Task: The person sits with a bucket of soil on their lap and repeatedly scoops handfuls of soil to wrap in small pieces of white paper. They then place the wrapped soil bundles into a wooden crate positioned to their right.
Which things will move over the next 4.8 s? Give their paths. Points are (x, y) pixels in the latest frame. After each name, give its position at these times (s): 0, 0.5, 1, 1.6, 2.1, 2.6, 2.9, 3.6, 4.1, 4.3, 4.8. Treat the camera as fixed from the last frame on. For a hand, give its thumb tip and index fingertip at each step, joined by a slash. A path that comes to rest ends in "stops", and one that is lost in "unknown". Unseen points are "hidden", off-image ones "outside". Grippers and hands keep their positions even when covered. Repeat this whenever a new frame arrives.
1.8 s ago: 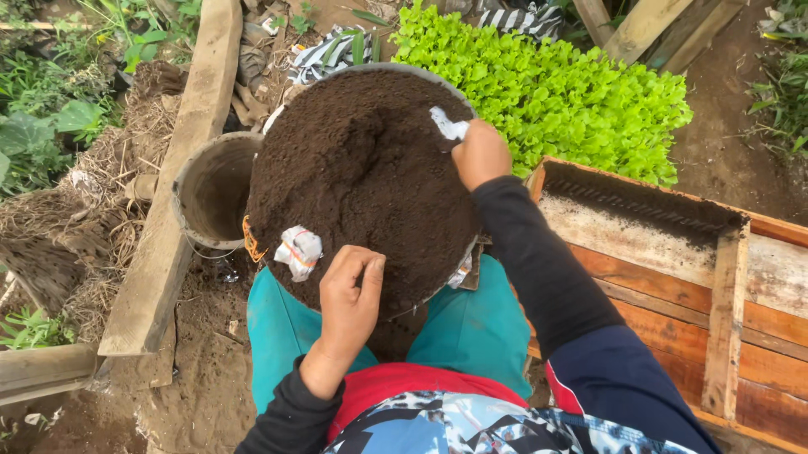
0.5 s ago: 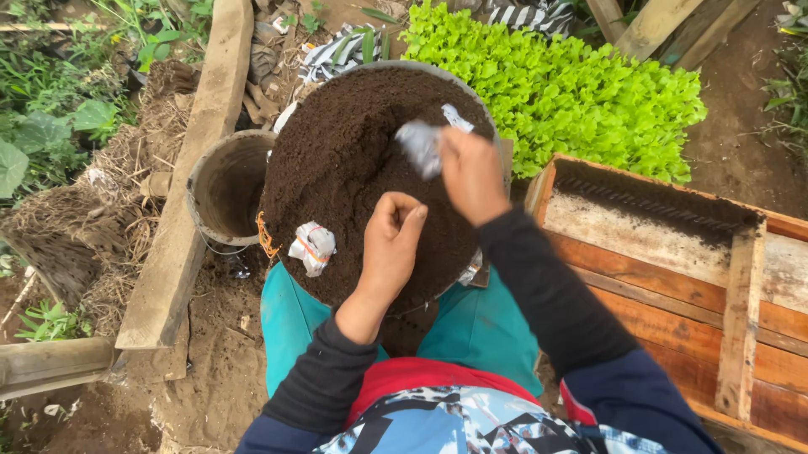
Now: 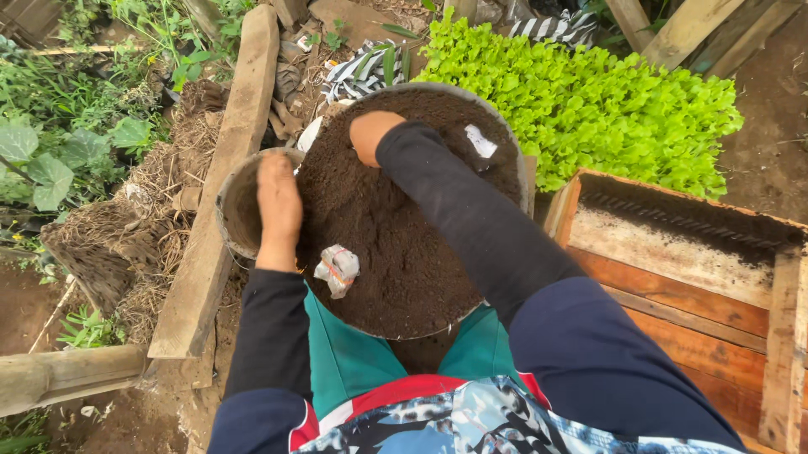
small clear plastic bag: (427, 171) (411, 190) (473, 178) (480, 183) (480, 183) (480, 183) (480, 183) (480, 183) (482, 174) (477, 181) (480, 190)
left hand: (280, 160)/(280, 152) (340, 155)/(335, 142) (481, 283)/(469, 251) (416, 178)/(400, 186) (379, 118)/(391, 114) (346, 182)/(362, 175) (372, 242)/(384, 234) (374, 259)/(385, 253) (402, 265)/(414, 261) (418, 268)/(429, 265) (461, 259)/(460, 245)
right hand: (365, 146)/(376, 158) (425, 190)/(406, 186) (481, 194)/(476, 184) (424, 264)/(433, 200) (420, 104)/(428, 131) (451, 249)/(446, 241) (408, 153)/(414, 154) (399, 189)/(400, 161) (477, 191)/(476, 186) (481, 200)/(482, 201) (486, 242)/(481, 237)

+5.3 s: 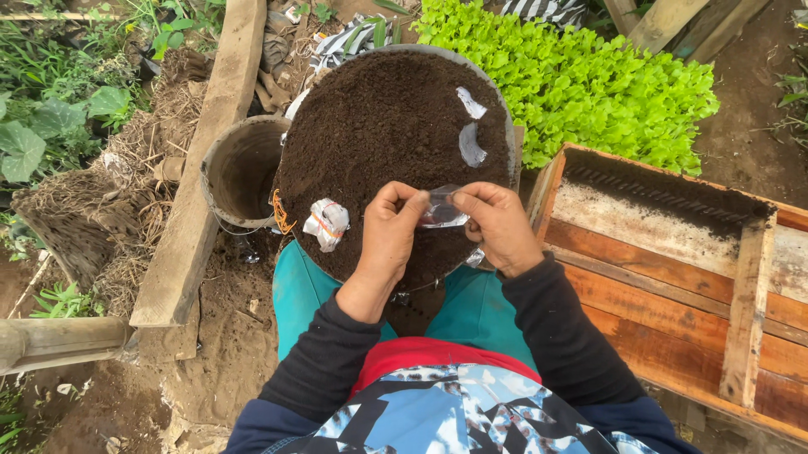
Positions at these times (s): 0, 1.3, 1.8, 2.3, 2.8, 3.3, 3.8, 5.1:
small clear plastic bag: (442, 208) (349, 164) (413, 177) (419, 176) (425, 179) (396, 175) (411, 184) (607, 173)
left hand: (426, 194)/(426, 196) (328, 158)/(330, 137) (411, 174)/(414, 173) (411, 184)/(421, 181) (407, 153)/(409, 146) (376, 131)/(394, 151) (370, 162)/(405, 169) (463, 261)/(462, 229)
right hand: (452, 196)/(453, 197) (405, 164)/(394, 141) (421, 86)/(423, 73) (437, 138)/(437, 112) (434, 193)/(428, 182) (422, 191)/(414, 165) (422, 137)/(430, 110) (602, 173)/(609, 175)

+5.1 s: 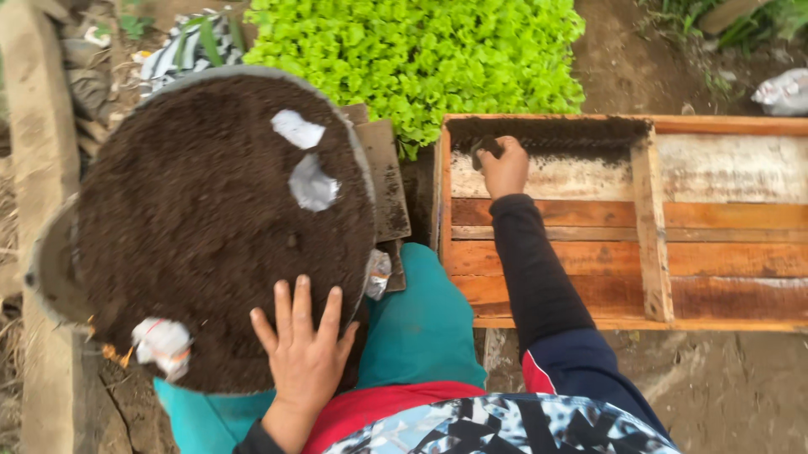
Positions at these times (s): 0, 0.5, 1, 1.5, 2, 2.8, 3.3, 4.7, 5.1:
small clear plastic bag: (312, 184) (312, 184) (312, 184) (312, 184) (312, 184) (295, 201) (302, 186) stops
small clear plastic bag: (486, 151) (461, 150) (452, 148) stops
small clear plastic bag: hidden hidden hidden hidden hidden (264, 235) (281, 247) (225, 276) (171, 279)
left hand: (355, 320)/(337, 291) (353, 324)/(330, 296) (351, 324)/(330, 295) (352, 320)/(335, 292) (355, 320)/(337, 293) (280, 258)/(282, 243) (226, 242)/(267, 256) (210, 269)/(213, 262) (157, 275)/(149, 268)
right hand: (483, 151)/(490, 151) (461, 155)/(463, 151) (455, 159)/(461, 141) (456, 156)/(457, 142) (322, 166)/(323, 174) (294, 235)/(304, 236) (295, 231)/(307, 235) (250, 273)/(235, 263) (236, 288)/(229, 258)

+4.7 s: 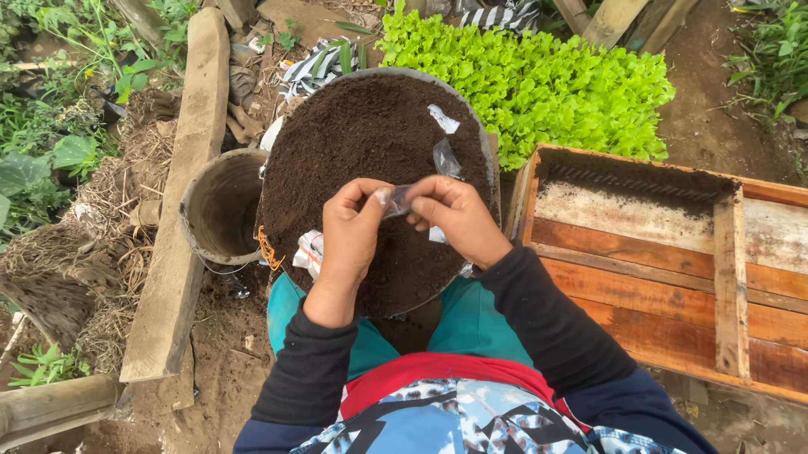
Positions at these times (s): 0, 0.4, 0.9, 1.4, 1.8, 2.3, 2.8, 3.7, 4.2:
small clear plastic bag: (395, 201) (361, 192) (352, 186) (389, 191) (383, 187) (383, 198) (367, 195) (400, 187) (581, 165)
left hand: (388, 192)/(393, 186) (353, 187)/(352, 179) (331, 170)/(342, 164) (385, 201)/(398, 187) (388, 188)/(406, 176) (359, 165)/(383, 177) (336, 158)/(361, 180) (347, 179)/(386, 174) (432, 234)/(424, 238)
right hand: (413, 202)/(403, 193) (390, 217)/(390, 194) (360, 173)/(359, 152) (400, 136)/(403, 114) (412, 162)/(399, 142) (395, 213)/(383, 192) (381, 191)/(373, 168) (399, 197)/(408, 175) (582, 162)/(590, 160)

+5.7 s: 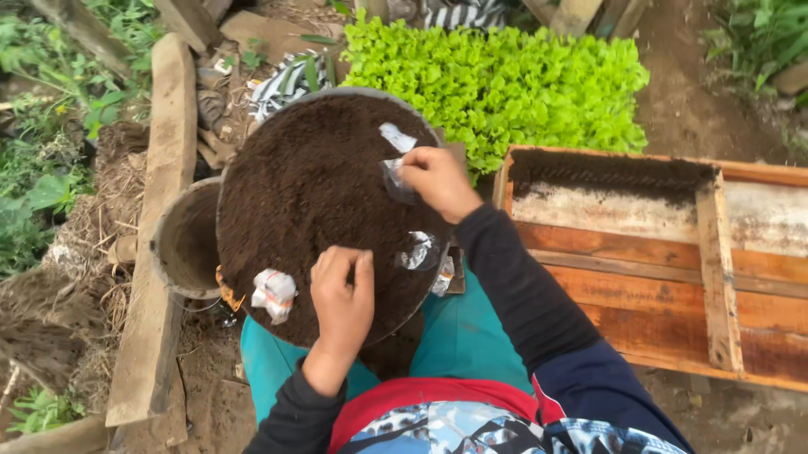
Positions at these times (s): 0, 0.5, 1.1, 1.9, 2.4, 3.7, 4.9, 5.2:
small clear plastic bag: hidden (365, 228) (364, 220) (302, 221) (295, 227) (343, 230) (343, 220) (385, 187)
left hand: (364, 254)/(368, 262) (358, 223)/(361, 235) (349, 221)/(354, 222) (285, 209)/(286, 207) (273, 208)/(279, 190) (321, 191)/(355, 208) (292, 194)/(340, 188) (311, 184)/(356, 188)
right hand: (399, 171)/(397, 170) (394, 197)/(390, 192) (371, 215)/(364, 207) (338, 253)/(318, 216) (314, 191)/(322, 165) (357, 236)/(343, 231) (336, 198)/(350, 176) (384, 195)/(393, 169)

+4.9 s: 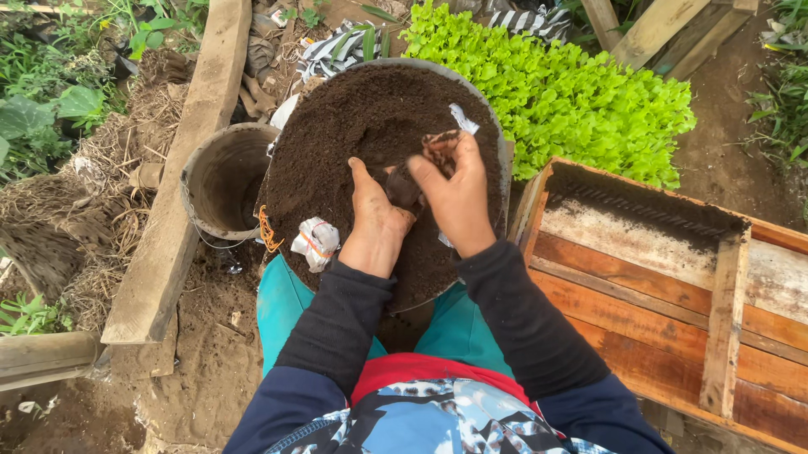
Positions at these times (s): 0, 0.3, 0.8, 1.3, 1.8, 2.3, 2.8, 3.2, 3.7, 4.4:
small clear plastic bag: (458, 163) (458, 163) (458, 163) (458, 163) (457, 169) (414, 161) (398, 189) (414, 199) (368, 169) (408, 180)
small clear plastic bag: (401, 187) (450, 164) (593, 192) (562, 195) hidden hidden hidden hidden hidden hidden
left hand: (352, 151)/(398, 157) (376, 145)/(417, 159) (427, 197)/(424, 206) (437, 200)/(433, 207) (426, 204)/(426, 213) (389, 183)/(379, 171) (396, 179)/(400, 197) (419, 201)/(418, 184) (341, 149)/(355, 147) (402, 188)/(414, 183)
right hand: (410, 161)/(429, 144) (447, 172)/(462, 148) (593, 191)/(603, 191) (562, 190)/(565, 189) (468, 151)/(474, 157) (422, 152)/(421, 152) (407, 198)/(406, 189) (421, 201)/(420, 197) (378, 179)/(385, 154) (424, 132)/(430, 105)

